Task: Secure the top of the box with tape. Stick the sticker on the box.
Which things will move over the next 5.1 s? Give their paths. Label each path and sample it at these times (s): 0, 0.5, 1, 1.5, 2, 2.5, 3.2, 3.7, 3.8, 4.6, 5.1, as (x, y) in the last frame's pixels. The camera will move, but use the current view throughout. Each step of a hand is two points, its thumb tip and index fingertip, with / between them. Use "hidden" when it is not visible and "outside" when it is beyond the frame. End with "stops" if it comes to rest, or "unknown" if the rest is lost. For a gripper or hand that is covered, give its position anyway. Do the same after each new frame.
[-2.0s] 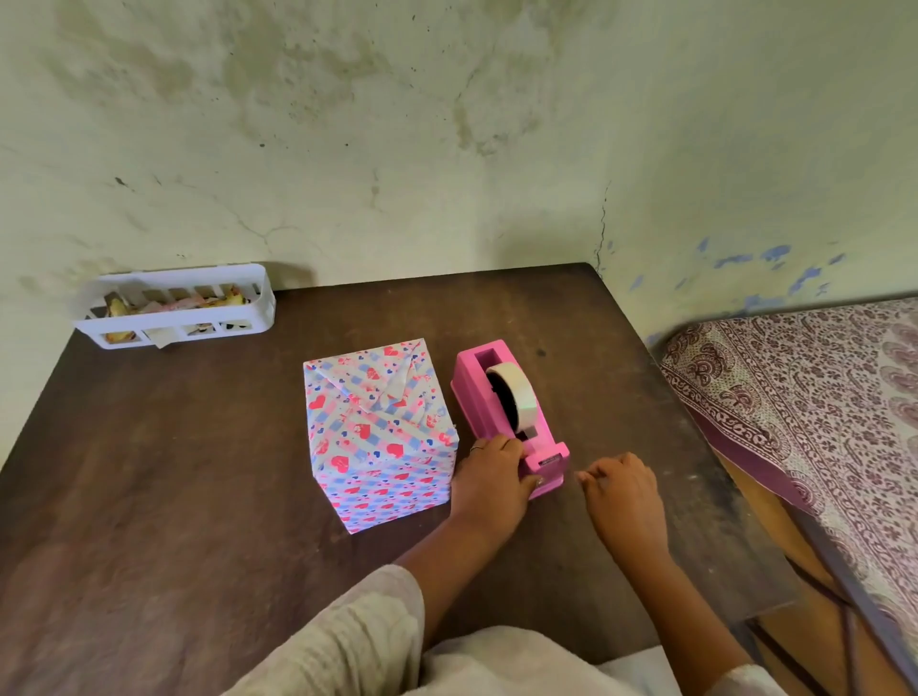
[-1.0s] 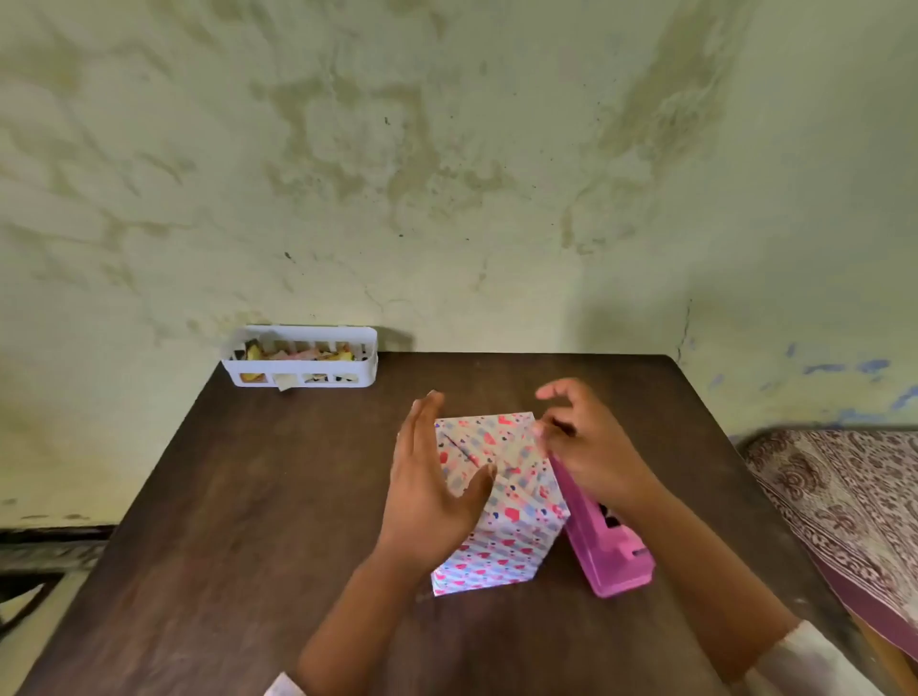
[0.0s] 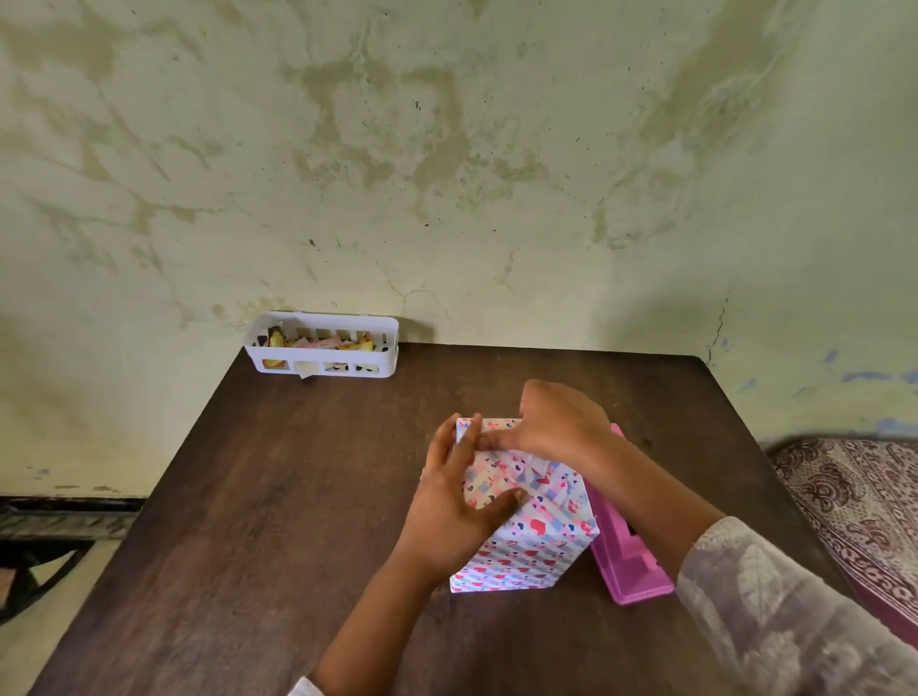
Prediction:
gift box wrapped in heart-patterned paper: (525, 511) (520, 505) (519, 472) (514, 495) (511, 506) (509, 506) (502, 505) (498, 516) (503, 515) (508, 505) (508, 505)
left hand: (525, 487)/(483, 410) (497, 470)/(458, 439) (457, 451)/(467, 464) (468, 545)/(459, 484) (469, 492)/(464, 471) (483, 477)/(441, 435) (459, 514)/(428, 490) (454, 535)/(440, 505) (460, 526)/(441, 500) (548, 490)/(525, 452) (396, 392)/(396, 364)
right hand: (475, 433)/(520, 419) (557, 458)/(569, 454) (588, 480)/(575, 462) (562, 551)/(564, 479) (602, 530)/(560, 497) (563, 510)/(574, 464) (580, 508)/(567, 495) (556, 519)/(558, 497) (561, 518)/(562, 497) (595, 486)/(589, 479) (458, 385)/(451, 381)

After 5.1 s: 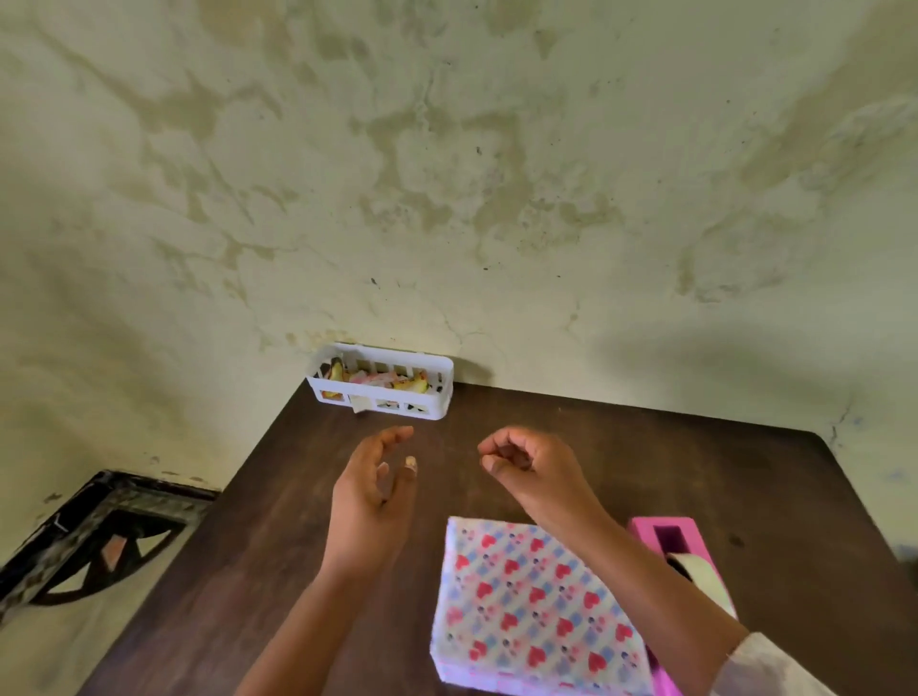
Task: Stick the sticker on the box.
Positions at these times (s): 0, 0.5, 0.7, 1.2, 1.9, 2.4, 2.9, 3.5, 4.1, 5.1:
white plastic basket: (380, 382) (366, 370) (377, 375) (358, 382) (258, 602) (266, 613) (263, 575) (257, 584) stops
yellow label sticker: (412, 383) (412, 383) (412, 383) (412, 383) (412, 383) (364, 600) (382, 535) (411, 602) (407, 617) (418, 651)
left hand: (413, 458)/(415, 429) (330, 390)/(342, 362) (329, 412)/(346, 378) (313, 423)/(318, 401) (183, 667)/(204, 666) outside/(218, 693) (246, 663)/(262, 627) (327, 613)/(338, 574) (327, 622)/(327, 587) (324, 627)/(333, 627)
right hand: (482, 456)/(475, 452) (391, 388)/(395, 373) (398, 394)/(395, 374) (393, 406)/(381, 396) (311, 625)/(312, 613) (320, 590)/(334, 567) (331, 537)/(333, 536) (352, 604)/(358, 573) (351, 609)/(355, 579) (327, 620)/(327, 621)

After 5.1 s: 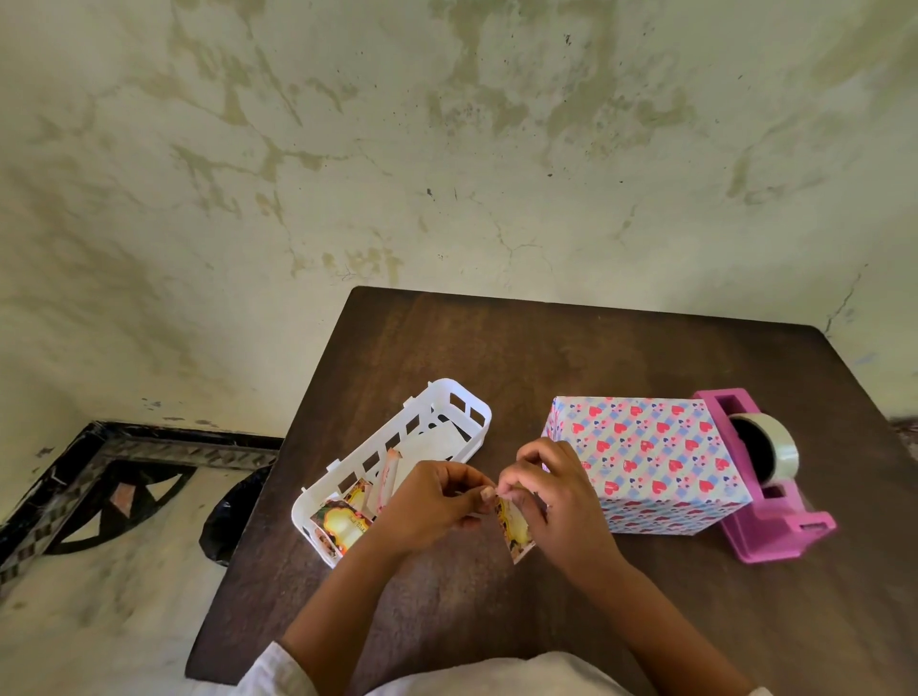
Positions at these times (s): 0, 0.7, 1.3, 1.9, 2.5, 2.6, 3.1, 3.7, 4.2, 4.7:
yellow label sticker: (515, 525) (515, 510) (628, 468) (641, 458) (649, 449) (649, 445) (645, 431) (652, 433) (664, 431) (676, 424)
white sticker backing paper: hidden (504, 475) (503, 478) (490, 497) stops
left hand: (493, 489)/(500, 488) (496, 431)/(494, 443) (494, 465)/(498, 433) (531, 410)/(539, 406) (624, 449)/(618, 414) (625, 439)/(617, 413) (617, 406)/(619, 398) (630, 441)/(620, 404) (665, 475)/(635, 409) (653, 474)/(593, 445)
right hand: (504, 479)/(504, 479) (523, 501)/(528, 490) (669, 453)/(680, 457) (652, 448)/(676, 436) (673, 429)/(680, 421) (678, 426)/(684, 419) (663, 412)/(666, 415) (666, 410)/(694, 401) (652, 469)/(664, 411) (653, 481)/(666, 427)

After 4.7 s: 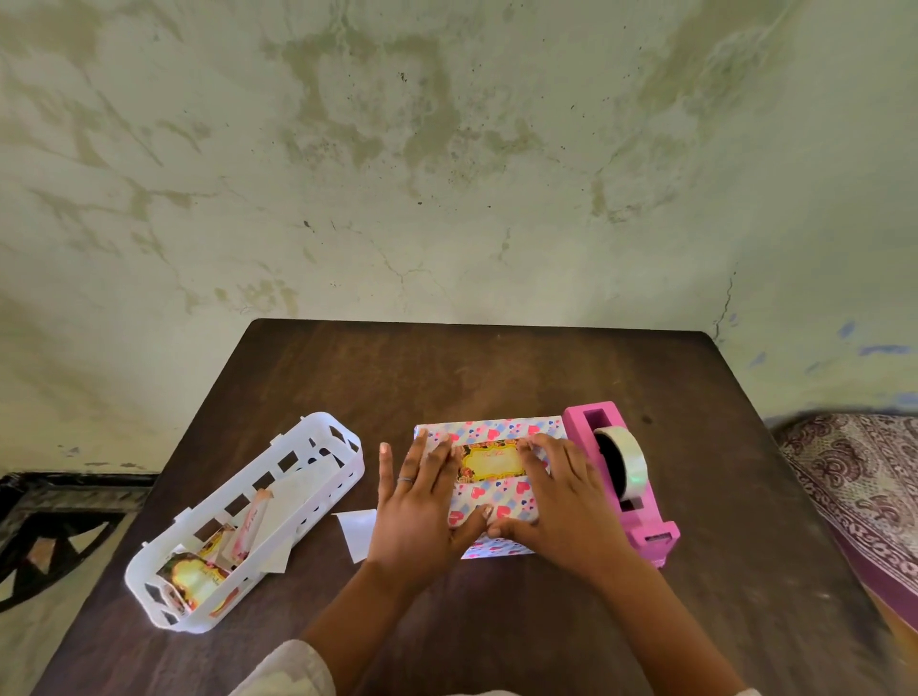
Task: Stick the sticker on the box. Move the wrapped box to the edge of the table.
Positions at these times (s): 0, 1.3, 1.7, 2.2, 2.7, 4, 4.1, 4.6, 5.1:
gift box wrapped in heart-patterned paper: (496, 485) (496, 485) (497, 483) (500, 454) (497, 332) (501, 320) stops
pink tape dispenser: (620, 479) (620, 479) (620, 479) (620, 479) (620, 479) (608, 477) (609, 477) (637, 485) (777, 534)
left hand: (491, 499)/(454, 471) (495, 514)/(455, 437) (477, 503)/(426, 440) (471, 485)/(434, 442) (475, 332)/(456, 311) (621, 549)/(610, 508) (626, 555)/(620, 508) (649, 548)/(660, 519) (807, 608)/(807, 584)
right hand: (482, 508)/(521, 448) (497, 535)/(536, 466) (524, 496)/(565, 448) (544, 465)/(566, 437) (531, 333)/(537, 325) (674, 567)/(652, 516) (659, 562)/(649, 515) (684, 552)/(673, 527) (845, 631)/(835, 596)

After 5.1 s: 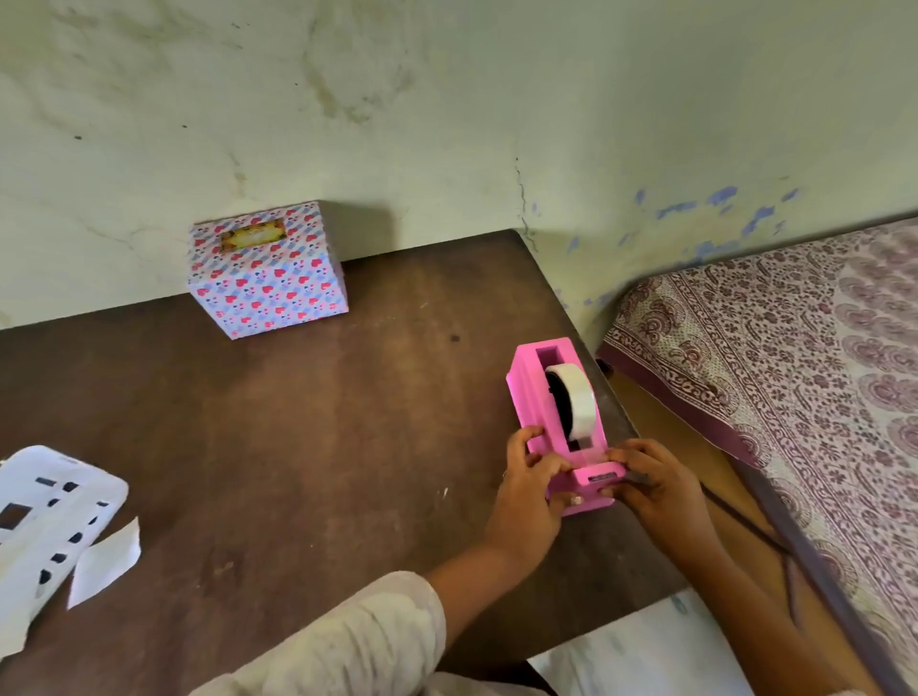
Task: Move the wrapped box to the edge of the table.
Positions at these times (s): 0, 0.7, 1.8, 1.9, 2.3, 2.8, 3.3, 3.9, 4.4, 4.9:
pink tape dispenser: (562, 422) (582, 423) hidden hidden hidden hidden hidden hidden hidden hidden
white plastic basket: (50, 531) (50, 531) (50, 531) (50, 531) (73, 549) (118, 480) (130, 389) (128, 328) (120, 313) (120, 313)
white sticker backing paper: (105, 563) (105, 563) (65, 577) (69, 581) (146, 533) (155, 491) (153, 421) (144, 358) (18, 464) outside
left hand: (578, 487)/(578, 464) (574, 490)/(560, 450) outside outside outside outside outside outside outside outside
right hand: (614, 493)/(603, 467) (622, 482)/(630, 440) (20, 587)/(71, 550) (24, 584)/(62, 558) (130, 512)/(113, 505) (133, 454)/(137, 441) (130, 384)/(143, 367) (129, 337)/(110, 325) outside outside

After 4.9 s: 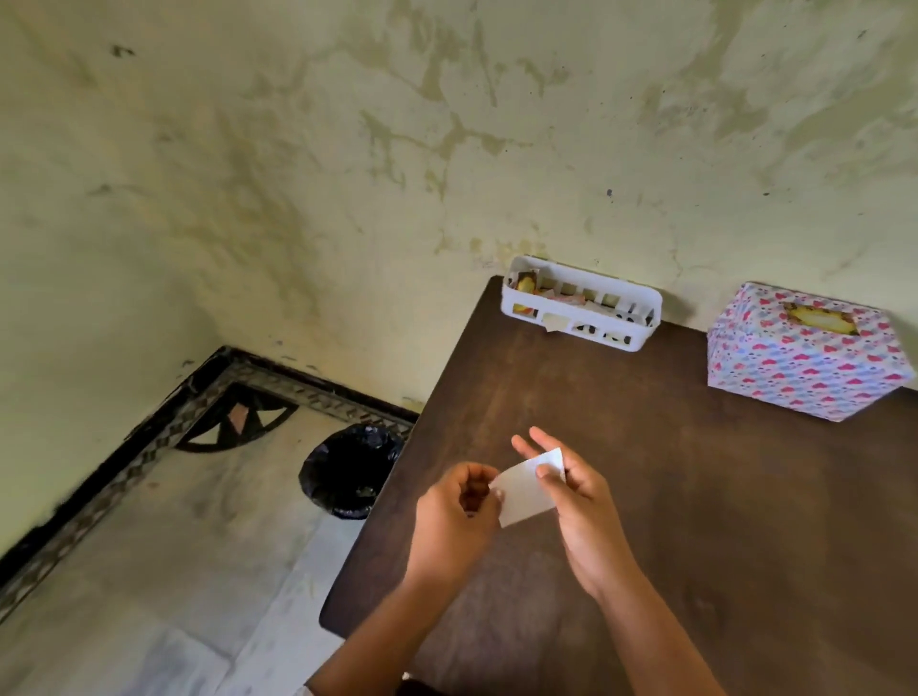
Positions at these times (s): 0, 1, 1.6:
white sticker backing paper: (526, 487) (248, 435) (347, 475)
left hand: (501, 493)/(499, 477) (231, 434)/(232, 424) (330, 474)/(330, 470)
right hand: (529, 463)/(527, 433) (258, 435)/(261, 428) (351, 483)/(352, 479)

